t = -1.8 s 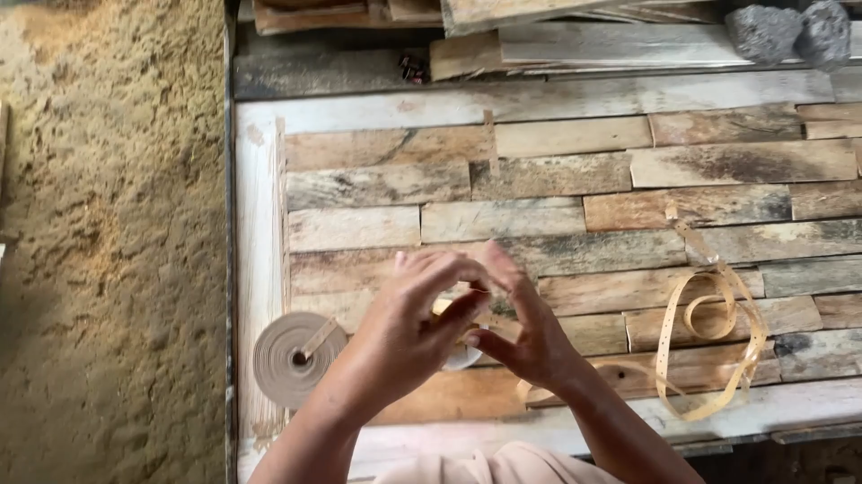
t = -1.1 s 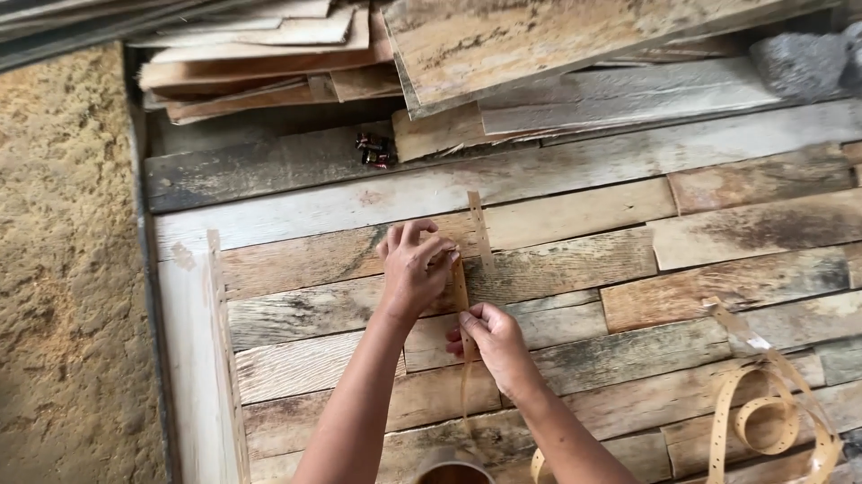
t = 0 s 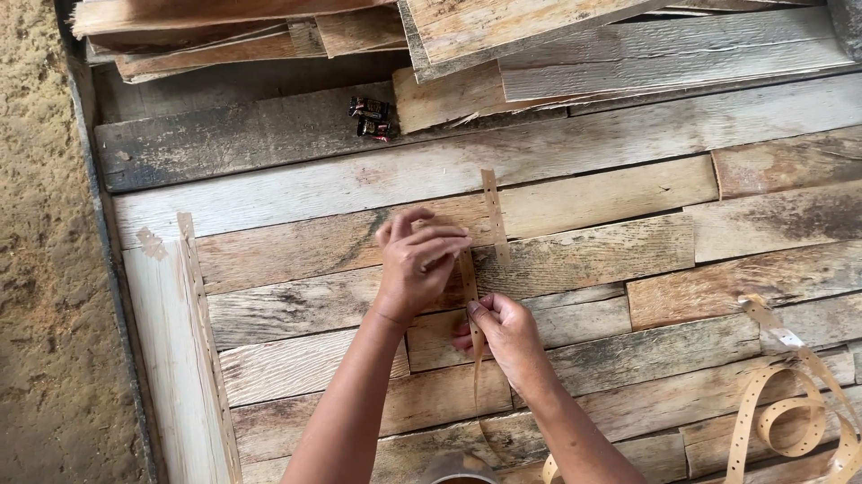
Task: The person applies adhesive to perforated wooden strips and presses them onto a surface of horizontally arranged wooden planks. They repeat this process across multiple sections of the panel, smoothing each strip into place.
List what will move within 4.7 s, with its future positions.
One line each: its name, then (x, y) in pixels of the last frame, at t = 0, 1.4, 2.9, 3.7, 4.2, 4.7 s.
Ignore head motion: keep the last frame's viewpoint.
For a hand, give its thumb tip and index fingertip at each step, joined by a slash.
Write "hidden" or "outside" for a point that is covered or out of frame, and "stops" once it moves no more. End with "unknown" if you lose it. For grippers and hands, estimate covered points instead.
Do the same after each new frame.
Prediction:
long perforated paper tape: (781, 410) (777, 418) (755, 397) (734, 386) (780, 481) outside
left hand: (460, 249)/(467, 245) (479, 294)/(469, 234) (478, 326)/(457, 225) (490, 337)/(464, 228) (520, 340)/(490, 223) outside
right hand: (470, 302)/(469, 312) (471, 326)/(469, 345) (456, 250)/(503, 232) (467, 314)/(506, 260) (559, 347)/(534, 313) outside

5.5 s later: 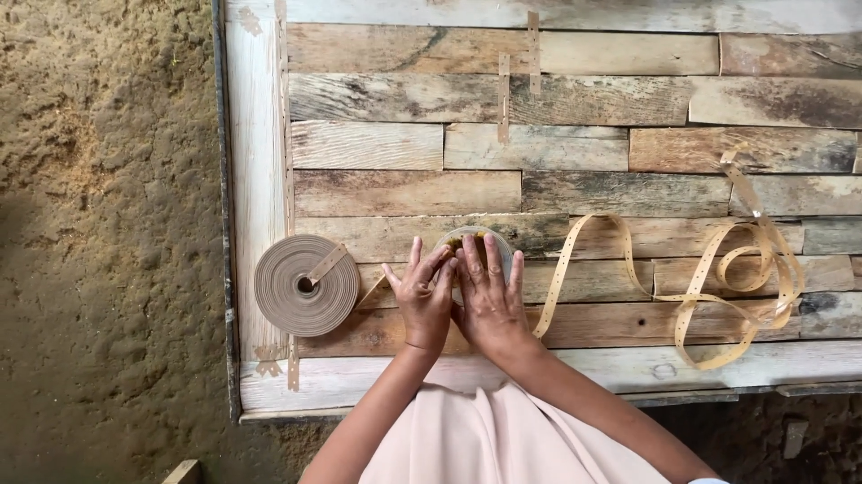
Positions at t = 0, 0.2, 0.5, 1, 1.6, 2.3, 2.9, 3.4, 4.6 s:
long perforated paper tape: (707, 282) (708, 284) (724, 277) (729, 241) (696, 217) (667, 195) (658, 195) (657, 200) (645, 189)
short perforated tape piece: hidden hidden hidden hidden (444, 136) (445, 136) (444, 146) (444, 155) (444, 143)
left hand: (456, 262)/(450, 252) (454, 259)/(452, 251) (406, 220)/(407, 217) (440, 203)/(426, 141) (442, 113)/(439, 106) (444, 111)/(433, 78) (447, 126)/(453, 102) (448, 140)/(453, 105) (446, 180)/(453, 101)
right hand: (449, 303)/(459, 253) (442, 307)/(457, 254) (445, 306)/(470, 259) (485, 232)/(483, 201) (439, 154)/(440, 161) (438, 150)/(438, 162) (443, 160)/(441, 173) (439, 169)/(441, 182) (440, 175)/(441, 188)

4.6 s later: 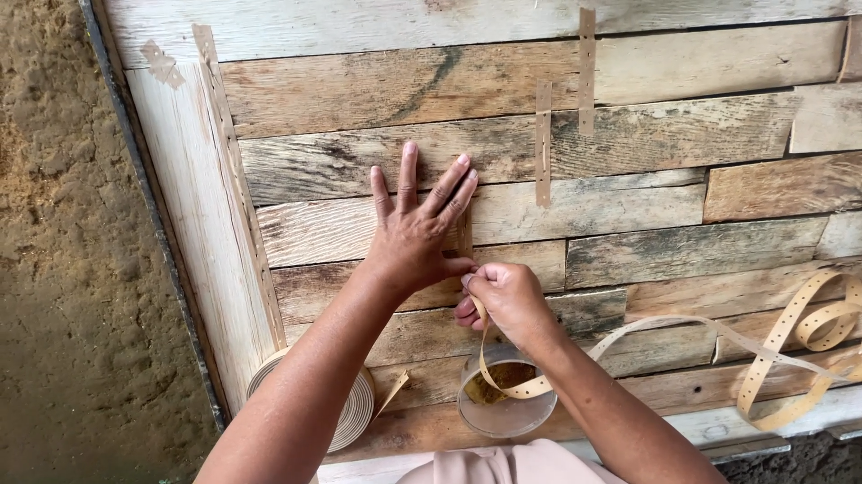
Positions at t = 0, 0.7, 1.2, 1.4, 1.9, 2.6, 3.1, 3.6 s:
long perforated paper tape: (768, 350) (783, 334) (774, 328) (765, 337) (847, 448) outside outside outside
short perforated tape piece: (465, 231) (465, 213) stops
left hand: (470, 277)/(475, 176) (473, 280)/(461, 168) (472, 284)/(464, 171) (471, 283)/(461, 169) (478, 241)/(462, 166) outside outside (477, 440)/(476, 425)
right hand: (463, 276)/(465, 291) (461, 194)/(518, 161) (444, 155)/(515, 109) (463, 192)/(500, 148) (496, 270)/(529, 236) outside outside (534, 470)/(519, 448)

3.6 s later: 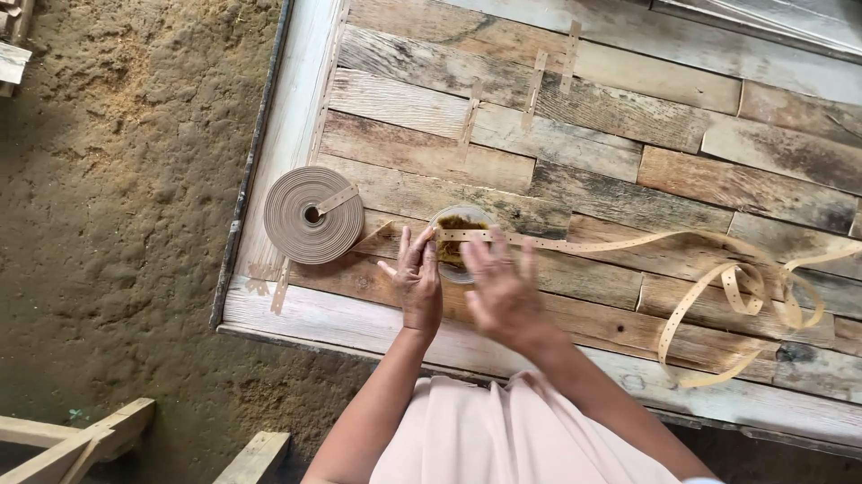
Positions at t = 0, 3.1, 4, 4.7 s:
long perforated paper tape: (721, 276) (730, 301) (718, 227) (729, 226)
left hand: (435, 244)/(437, 232) (514, 195)/(528, 160) (512, 194)/(529, 170) (514, 199)/(529, 193)
right hand: (470, 292)/(464, 246) outside (567, 160)/(559, 166) (579, 158)/(570, 165)

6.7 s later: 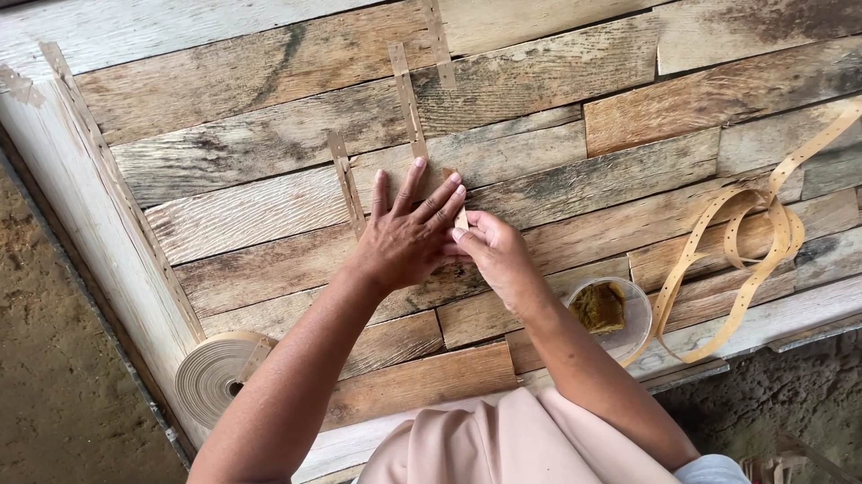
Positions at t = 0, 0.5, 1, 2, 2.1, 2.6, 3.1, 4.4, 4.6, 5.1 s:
long perforated paper tape: (721, 262) (715, 265) (719, 272) (728, 267) (726, 266) (722, 264) (716, 257) (699, 234) (705, 238) (720, 252)
left hand: (448, 264)/(465, 189) (442, 261)/(464, 191) (451, 262)/(464, 193) (474, 243)/(468, 186) (475, 247)/(468, 187) (481, 266)/(468, 185) (477, 271)/(466, 187) (478, 272)/(449, 181) (477, 273)/(451, 180) (456, 224)/(447, 172)
right hand: (454, 229)/(451, 218) (469, 252)/(468, 236) (472, 269)/(472, 282) (465, 269)/(465, 287) (469, 269)/(467, 287) (469, 280)/(467, 292) (461, 291)/(463, 294) (452, 210)/(496, 168) (467, 233)/(493, 187) (465, 274)/(495, 225)

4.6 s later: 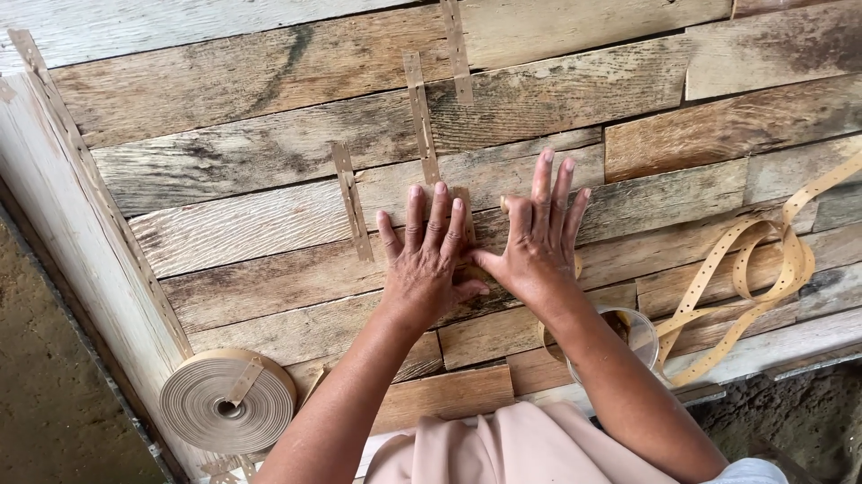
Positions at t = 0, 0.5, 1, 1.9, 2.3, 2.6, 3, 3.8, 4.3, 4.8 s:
long perforated paper tape: (727, 282) (741, 297) (751, 286) (842, 461) (806, 415) (744, 324) (734, 311) (734, 306) (741, 309) outside
left hand: (482, 296)/(461, 200) (465, 248)/(460, 194) (532, 192)/(522, 141) (463, 287)/(459, 250) (480, 292)/(434, 245) (480, 289)/(436, 242) (479, 285)/(440, 239) (477, 287)/(442, 242) (477, 288)/(448, 241) (673, 474)/(668, 370)
right hand: (474, 254)/(505, 210) (470, 297)/(506, 250) (479, 296)/(514, 262) outside (585, 343)/(629, 323) (469, 269)/(499, 231) (468, 267)/(499, 227) (463, 266)/(498, 226) (476, 265)/(506, 229) outside

